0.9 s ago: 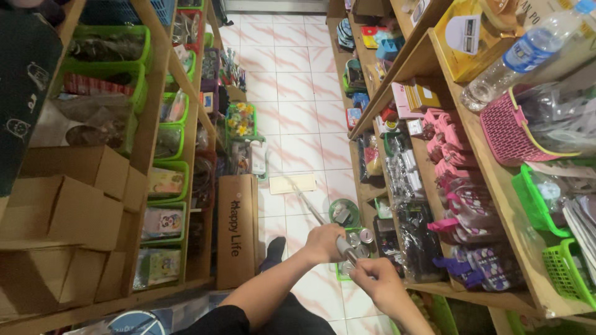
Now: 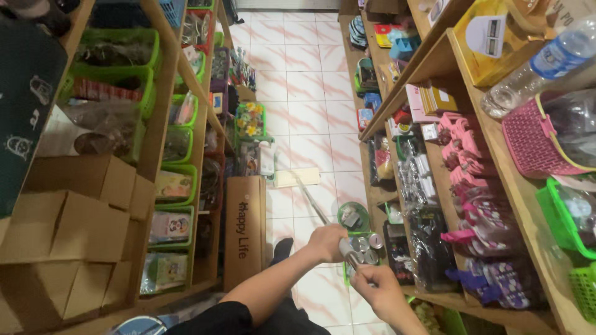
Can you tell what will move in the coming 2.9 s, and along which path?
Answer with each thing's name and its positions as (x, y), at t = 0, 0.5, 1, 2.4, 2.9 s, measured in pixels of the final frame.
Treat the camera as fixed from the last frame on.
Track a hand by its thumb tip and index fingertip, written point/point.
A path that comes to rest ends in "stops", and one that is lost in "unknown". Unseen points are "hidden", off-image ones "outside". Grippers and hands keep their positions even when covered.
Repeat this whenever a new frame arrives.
flat mop with metal handle: (319, 210) (293, 132) (287, 112) (325, 236) (322, 239)
left hand: (350, 257)/(344, 245) (313, 170)/(311, 167) (298, 152)/(298, 144) (347, 278)/(344, 270) (342, 280)/(341, 271)
right hand: (352, 279)/(366, 290) (312, 185)/(322, 192) (293, 161)/(300, 168) (349, 316)/(362, 329) (343, 321)/(357, 332)

